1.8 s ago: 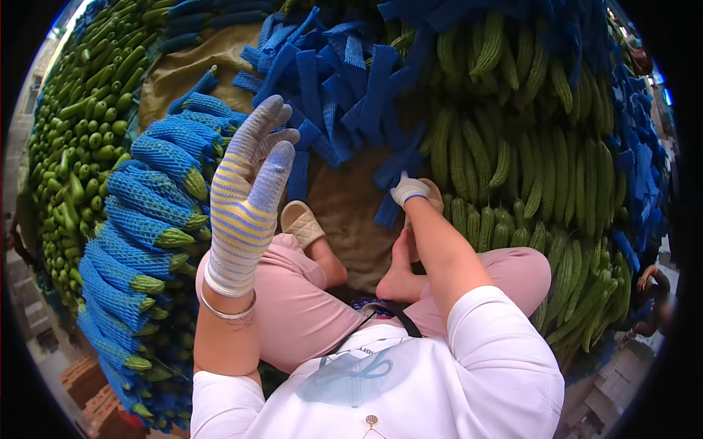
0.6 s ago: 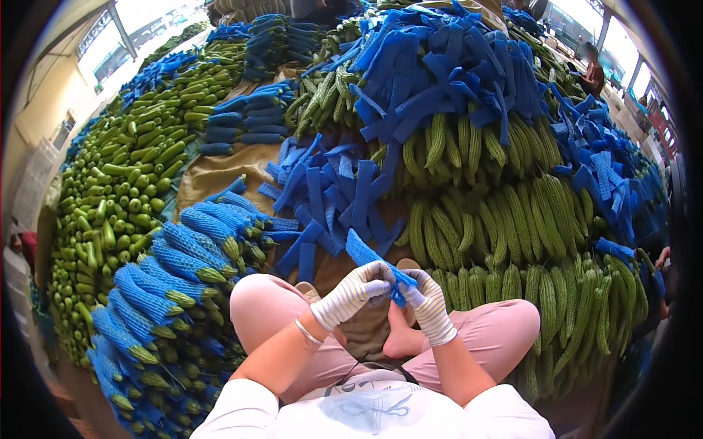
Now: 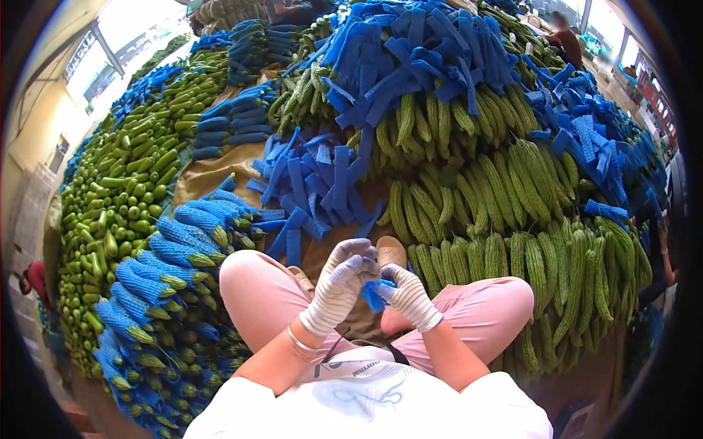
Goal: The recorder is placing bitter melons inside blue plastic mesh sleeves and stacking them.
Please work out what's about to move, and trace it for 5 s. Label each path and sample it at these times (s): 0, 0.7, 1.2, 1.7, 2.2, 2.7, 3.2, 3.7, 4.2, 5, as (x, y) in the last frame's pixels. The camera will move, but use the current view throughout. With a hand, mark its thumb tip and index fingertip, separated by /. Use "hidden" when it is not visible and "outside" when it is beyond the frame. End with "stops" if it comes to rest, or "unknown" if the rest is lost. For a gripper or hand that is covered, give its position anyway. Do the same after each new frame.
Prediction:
blue mesh sleeve: (376, 293) (416, 261) (433, 248) (396, 266) (417, 271) (386, 281) (369, 280) (403, 251) (403, 250) (392, 247)
green bitter melon: hidden hidden hidden hidden (551, 222) (436, 232) (397, 246) (399, 260) (401, 236) (389, 238)
left hand: (366, 266)/(374, 257) (378, 266)/(387, 255) (430, 256)/(449, 240) (431, 247)/(437, 225) (450, 265)/(446, 229) (424, 277)/(422, 252) (390, 281)/(391, 268) (384, 301)/(387, 275) (380, 246)/(382, 237) (381, 242)/(379, 238)
right hand: (379, 283)/(378, 274) (400, 294)/(401, 285) (398, 305)/(394, 297) (500, 265)/(505, 257) (553, 242)/(559, 238) (447, 246)/(434, 241) (405, 259)/(407, 261) (429, 222)/(427, 227) (423, 259)/(404, 254) (421, 258)/(399, 253)

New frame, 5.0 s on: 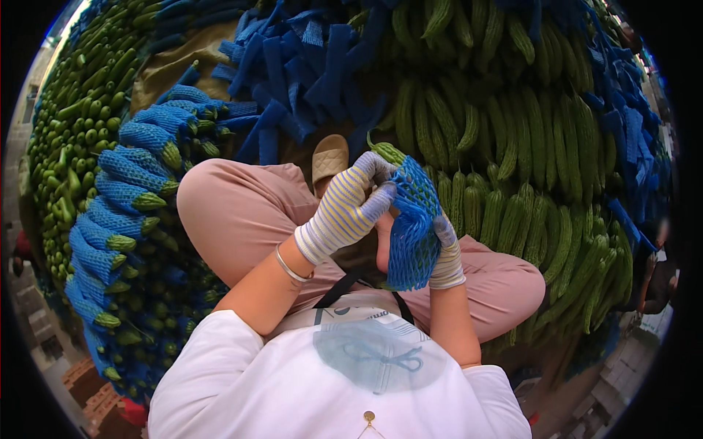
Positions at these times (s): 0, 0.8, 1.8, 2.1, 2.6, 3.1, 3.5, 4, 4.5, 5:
blue mesh sleeve: (413, 223) (276, 115) (198, 72) (203, 46) stops
green bitter melon: (409, 203) (272, 109) (194, 74) (201, 48) stops
blue mesh sleeve: hidden hidden hidden (315, 70) (414, 28) (472, 196) (462, 194) (437, 186) (405, 207) (407, 196)
blue mesh sleeve: hidden hidden hidden hidden (403, 105) (426, 171) (429, 164) stops
left hand: (390, 190)/(389, 183) (172, 100)/(225, 76) (235, 64)/(228, 62) (343, 98)/(338, 86) (394, 76)/(398, 58) (419, 184)/(431, 158) (446, 232)/(452, 216) (442, 234)/(447, 216) (437, 212)/(434, 211) (448, 247)/(459, 235)
right hand: (441, 220)/(408, 193) (398, 235)/(415, 175) (419, 220)/(424, 195) (413, 226)/(417, 200) (426, 212)/(438, 175) (481, 208)/(479, 190) (452, 210)/(454, 191) (446, 206)/(442, 187) (442, 222)/(435, 201) (440, 209)/(430, 207)

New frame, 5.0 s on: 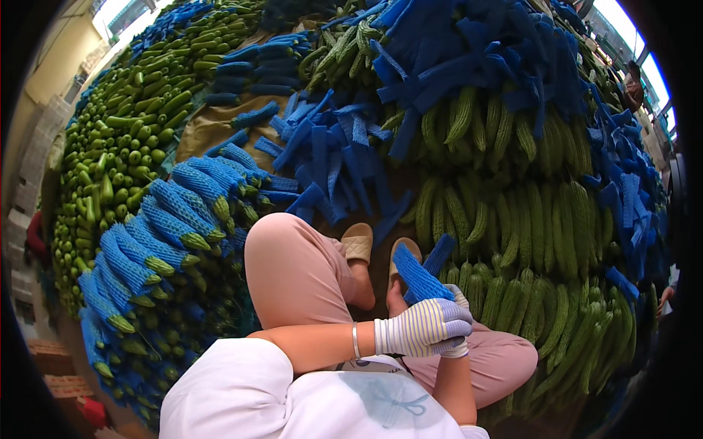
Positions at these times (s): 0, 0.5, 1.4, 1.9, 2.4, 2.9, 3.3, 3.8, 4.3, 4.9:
blue mesh sleeve: (421, 278) (450, 268) (391, 283) (397, 301) (400, 309) (422, 297) (455, 288) (394, 268) (256, 91) (274, 102)
green bitter melon: hidden hidden hidden (556, 272) (481, 278) (431, 292) (452, 292) (394, 271) (256, 91) (273, 102)
left hand: (451, 318)/(461, 307) (414, 285)/(425, 272) (430, 245)/(443, 235) (440, 285)/(446, 260) (444, 297)/(455, 278) (427, 298)/(438, 280) (424, 335)/(440, 308) (394, 254)/(397, 257) (289, 95)/(287, 103) (397, 245)/(407, 222)
right hand: (447, 291)/(439, 289) (417, 298)/(419, 297) (488, 283)/(500, 278) (574, 262)/(575, 262) (506, 269)/(483, 263) (474, 264)/(469, 268) (485, 281)/(463, 275) (448, 278)/(433, 265) (453, 301)/(451, 292) (461, 275)/(471, 262)

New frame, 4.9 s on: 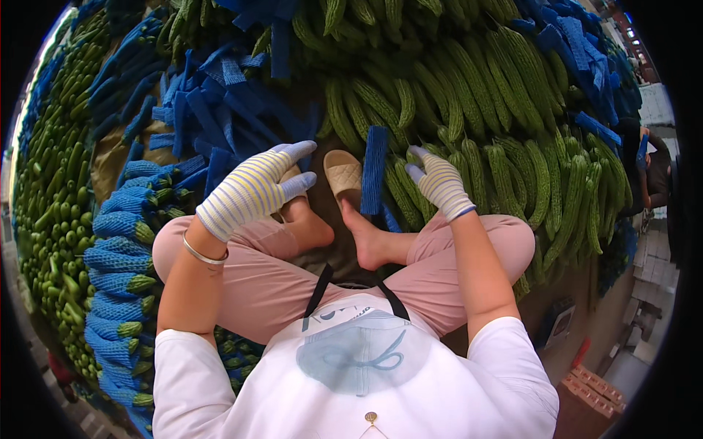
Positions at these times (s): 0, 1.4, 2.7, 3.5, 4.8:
blue mesh sleeve: (373, 170) (383, 204) (373, 207) (355, 229) (368, 204)
green bitter melon: hidden hidden (510, 181) (519, 144) (374, 203)
left hand: (308, 180)/(309, 146) (364, 206)/(369, 186) (382, 216)/(400, 194) (396, 226)/(400, 165) (339, 233)/(345, 201)
right hand: (409, 169)/(415, 150) (399, 200)/(391, 189) (335, 286)/(329, 274) (507, 166)/(528, 154) (413, 154)/(411, 155)

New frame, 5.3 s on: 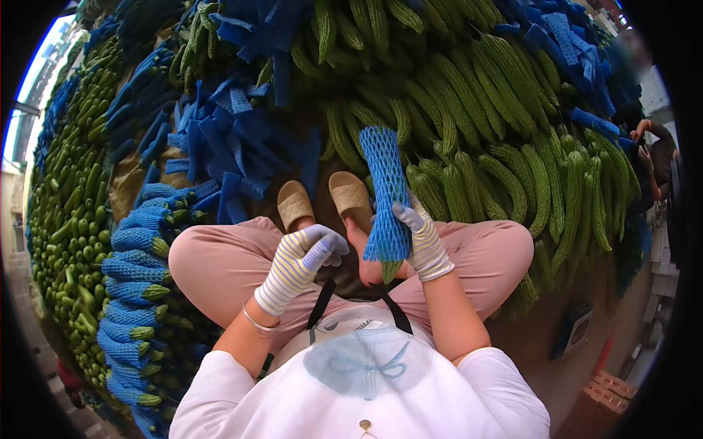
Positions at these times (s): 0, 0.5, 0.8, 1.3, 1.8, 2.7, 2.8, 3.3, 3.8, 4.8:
blue mesh sleeve: (386, 194) (272, 193) (154, 143) (175, 128) (175, 128) (175, 128) (175, 128) (175, 128) (175, 128) hidden
green bitter melon: (387, 209) (283, 192) (161, 139) (175, 128) (175, 128) (175, 128) (175, 128) (175, 128) (175, 128) hidden
blue mesh sleeve: (389, 230) (389, 230) (389, 230) (389, 230) (381, 212) (338, 189) (351, 192) (371, 208) (385, 189) (311, 225)
left hand: (332, 236)/(341, 245) (264, 178)/(275, 179) (154, 139)/(146, 156) (239, 142)/(234, 121) (268, 147)/(267, 124) (368, 216)/(364, 204) (367, 215)/(366, 205) (328, 205)/(333, 207) (355, 230)/(361, 217) (325, 196)/(339, 173)
right hand: (394, 207)/(388, 185) (367, 234)/(374, 193) (380, 242)/(387, 207) (381, 206)/(389, 190) (386, 217)/(391, 212) (356, 214)/(356, 190) (361, 219)/(357, 197) (380, 215)/(380, 208) (370, 214)/(373, 208) (327, 269)/(322, 261)

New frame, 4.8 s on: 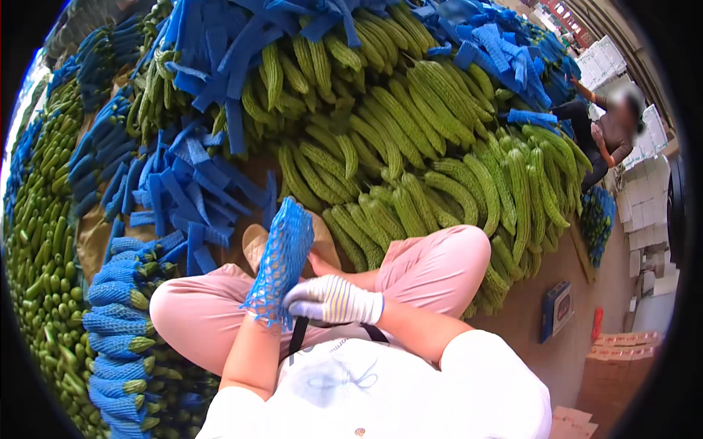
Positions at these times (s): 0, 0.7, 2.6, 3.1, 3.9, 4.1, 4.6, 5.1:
blue mesh sleeve: (280, 261) (294, 271) (317, 249) (293, 264) (99, 196) stops
green bitter melon: hidden (423, 202) (316, 251) (286, 258) (99, 196) stops
blue mesh sleeve: (270, 198) (270, 198) (270, 198) (270, 198) (270, 198) (270, 198) (274, 203) (249, 188)
left hand: (287, 235)/(296, 212) (328, 238)/(327, 219) (312, 289)/(306, 260) (284, 248)/(283, 237) (212, 205)/(212, 197) (253, 223)/(244, 207) (231, 208)/(227, 183) (242, 204)/(228, 188)
right hand: (301, 300)/(295, 295) (415, 201)/(432, 188) (353, 216)/(352, 211) (310, 277)/(310, 234) (370, 240)/(373, 215) (366, 221)/(368, 200) (276, 229)/(281, 220) (271, 203)/(267, 195)

